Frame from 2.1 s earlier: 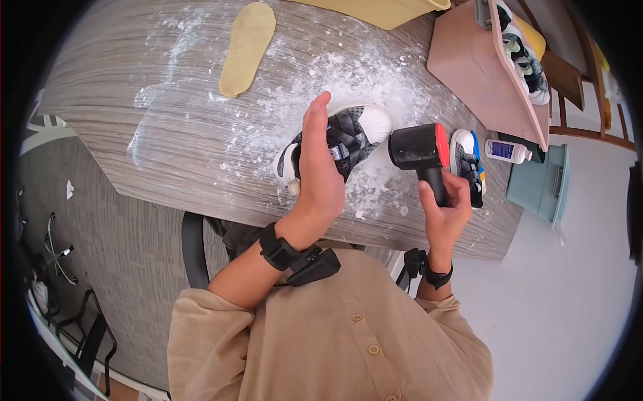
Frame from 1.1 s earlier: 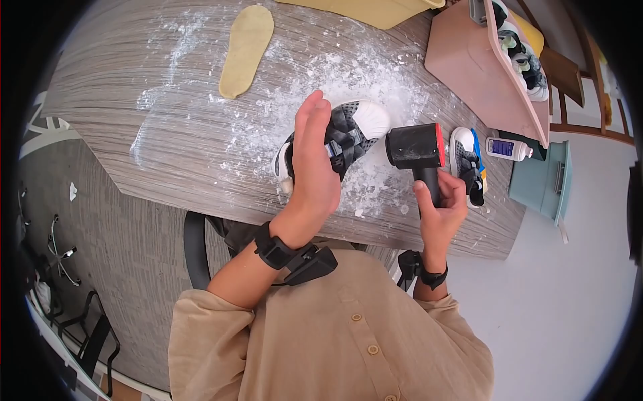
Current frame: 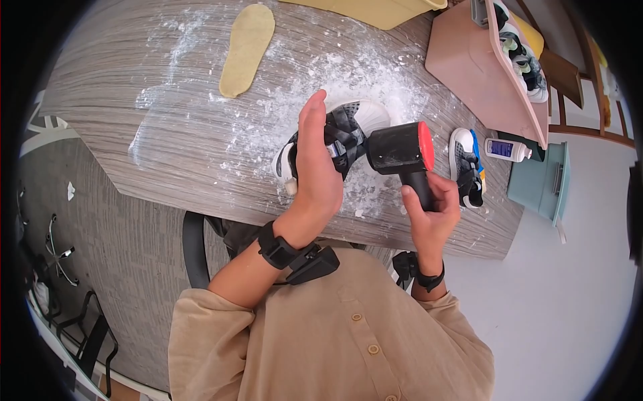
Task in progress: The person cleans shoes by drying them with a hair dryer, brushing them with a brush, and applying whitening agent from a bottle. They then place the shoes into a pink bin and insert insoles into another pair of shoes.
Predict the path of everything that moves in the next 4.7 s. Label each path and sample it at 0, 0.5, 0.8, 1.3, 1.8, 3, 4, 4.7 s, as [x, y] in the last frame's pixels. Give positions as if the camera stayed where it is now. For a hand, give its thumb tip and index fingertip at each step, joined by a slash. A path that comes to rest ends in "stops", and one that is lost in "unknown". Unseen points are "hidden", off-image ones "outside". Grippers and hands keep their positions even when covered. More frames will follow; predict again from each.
black and red hair dryer: [403, 154] [417, 152] [414, 156] [422, 145] [422, 125] [428, 157] [523, 210] [511, 168]
black checkered sneaker: [344, 133] [340, 135] [341, 136] [346, 138] [351, 142] [356, 143] [354, 142] [349, 139]
left hand: [306, 103]/[324, 94] [301, 102]/[324, 93] [303, 101]/[325, 93] [314, 100]/[335, 95] [328, 105]/[341, 97] [330, 96]/[342, 101] [347, 106]/[350, 111] [344, 108]/[339, 97]
right hand: [404, 188]/[426, 174] [416, 183]/[435, 172] [413, 187]/[433, 174] [419, 176]/[439, 165] [420, 157]/[437, 144] [422, 185]/[436, 170] [498, 216]/[502, 205] [496, 174]/[500, 173]

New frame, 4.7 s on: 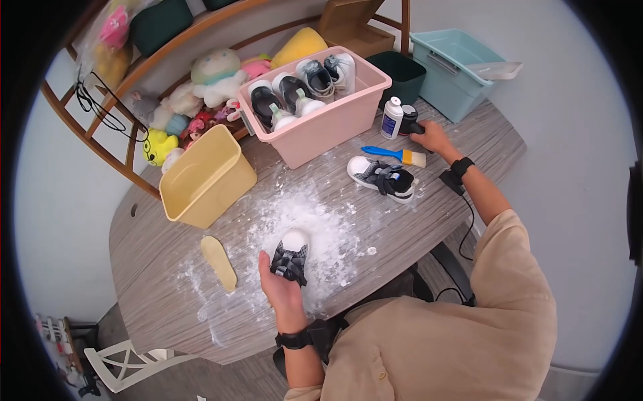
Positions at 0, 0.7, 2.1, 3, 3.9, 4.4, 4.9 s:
black checkered sneaker: [290, 259] [295, 225] [313, 209] [341, 54] [334, 73] stops
black checkered sneaker: [383, 178] [383, 178] [356, 197] [394, 45] [370, 60] [366, 65] [368, 64]
left hand: [265, 254]/[268, 246] [264, 231]/[277, 224] [314, 254]/[312, 235] [277, 256]/[284, 245] [277, 262]/[284, 251] [278, 264]/[284, 254] [280, 266]/[285, 256]
right hand: [413, 137]/[417, 129] [413, 158]/[412, 141] [339, 251]/[337, 230] [346, 26]/[373, 31] [321, 50]/[337, 53] [317, 55]/[328, 56] [320, 52]/[337, 50]

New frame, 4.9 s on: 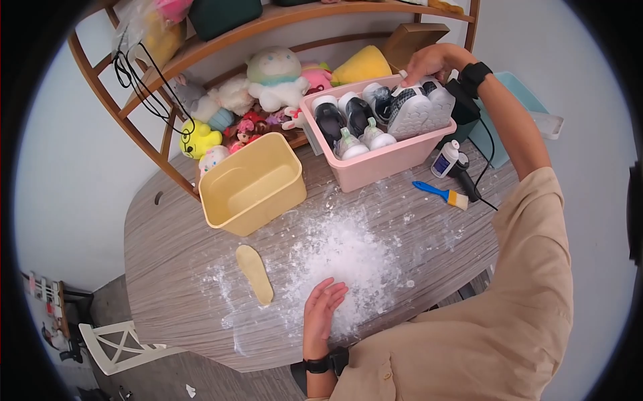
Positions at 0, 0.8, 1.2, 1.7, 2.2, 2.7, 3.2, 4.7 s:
black checkered sneaker: [409, 112] [341, 270] [333, 265] [332, 266] [414, 164] [412, 113] [403, 128] [403, 126]
black checkered sneaker: [437, 104] [353, 238] [355, 243] [359, 247] [359, 247] [359, 247] [359, 247] [450, 89]
left hand: [327, 290]/[332, 280] [300, 288]/[300, 277] [324, 291]/[317, 277] [328, 290]/[322, 278] [313, 294]/[312, 285] [313, 288]/[314, 281] stops
right hand: [403, 86]/[416, 86] [381, 276]/[380, 255] [365, 290]/[367, 276] [368, 304]/[356, 294] [440, 133]/[431, 131] [400, 85]/[406, 90] [394, 119]/[392, 120] [476, 91]/[457, 60]

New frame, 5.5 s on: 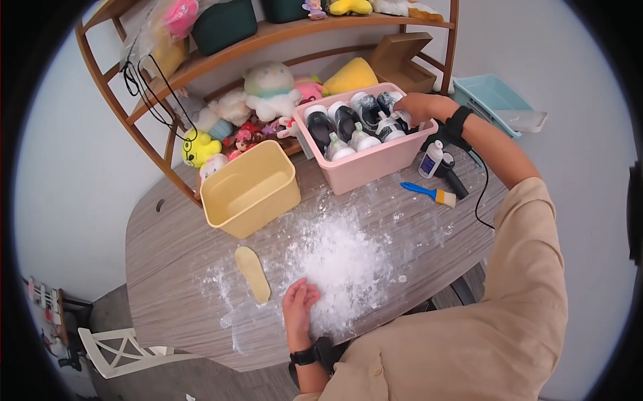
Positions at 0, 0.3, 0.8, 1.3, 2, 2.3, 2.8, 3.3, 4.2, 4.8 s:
yellow insole: [253, 274] [253, 274] [253, 274] [253, 274] [253, 274] [253, 274] [253, 273] [311, 257] [320, 270] [321, 270]
left hand: [302, 286]/[305, 280] [302, 286]/[305, 280] [301, 287]/[304, 281] [301, 287]/[305, 280] [300, 287]/[302, 281] [255, 298]/[247, 298] [265, 294]/[252, 293] [312, 287]/[309, 281] [322, 294]/[320, 290] [323, 292]/[322, 290]
right hand: [417, 127]/[395, 111] [419, 123]/[399, 111] [414, 131]/[396, 119] [414, 130]/[398, 116] [385, 178]/[375, 167] [393, 166]/[384, 156] [403, 174]/[394, 164] [406, 179]/[398, 170] [391, 108]/[384, 100] [398, 109]/[378, 91]

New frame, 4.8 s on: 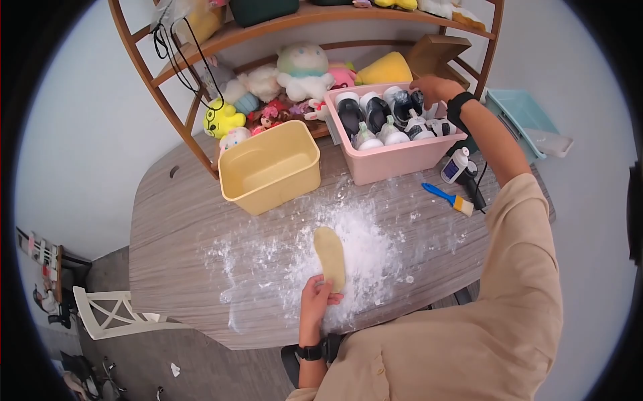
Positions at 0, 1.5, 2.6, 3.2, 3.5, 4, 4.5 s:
yellow insole: [331, 259] [328, 258] [329, 258] [332, 257] [336, 250] [375, 239] [377, 239]
white sneaker with navy lining: [422, 100] [424, 78] [377, 229] [375, 238] stops
left hand: [330, 281]/[328, 278] [328, 281]/[328, 277] [322, 289]/[318, 288] [328, 284]/[326, 289] [336, 273]/[336, 274] [368, 267]/[367, 271] [369, 266]/[367, 269]
right hand: [431, 109]/[412, 88] [442, 74]/[423, 54] [393, 250]/[406, 218] [387, 285]/[396, 239] [396, 269]/[399, 237] [391, 269]/[390, 259] [390, 267]/[388, 261]

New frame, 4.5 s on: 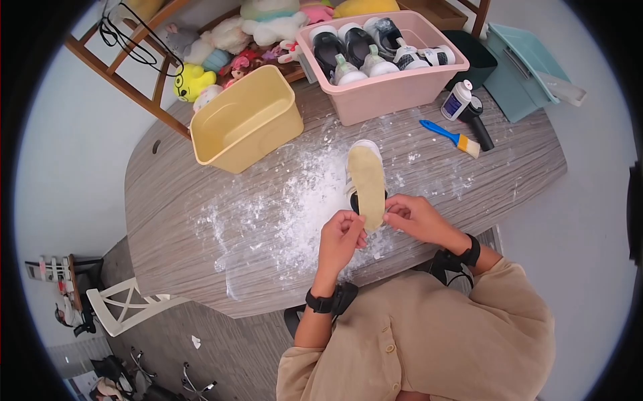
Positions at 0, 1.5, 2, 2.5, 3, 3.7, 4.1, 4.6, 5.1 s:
yellow insole: [368, 186] [408, 187] [408, 187] [408, 187] [408, 187] [406, 181] [407, 169] [333, 241] [341, 231]
white sneaker with navy lining: [384, 35] [386, 37] [398, 27] outside [311, 193] [312, 210] [312, 212] [299, 211] [299, 211]
left hand: [362, 218]/[361, 221] [348, 232]/[342, 222] [330, 242]/[327, 233] [315, 239]/[313, 230] [292, 248]/[283, 236] [307, 234]/[298, 223] [320, 239]/[308, 232] [330, 255]/[304, 227] [336, 253]/[313, 217]
right hand: [387, 218]/[384, 210] [370, 32]/[390, 28] [395, 18]/[412, 19] [415, 25]/outside [329, 241]/[319, 237] [415, 191]/[423, 174] [421, 183]/[420, 168] [373, 238]/[350, 223] [372, 240]/[354, 203]

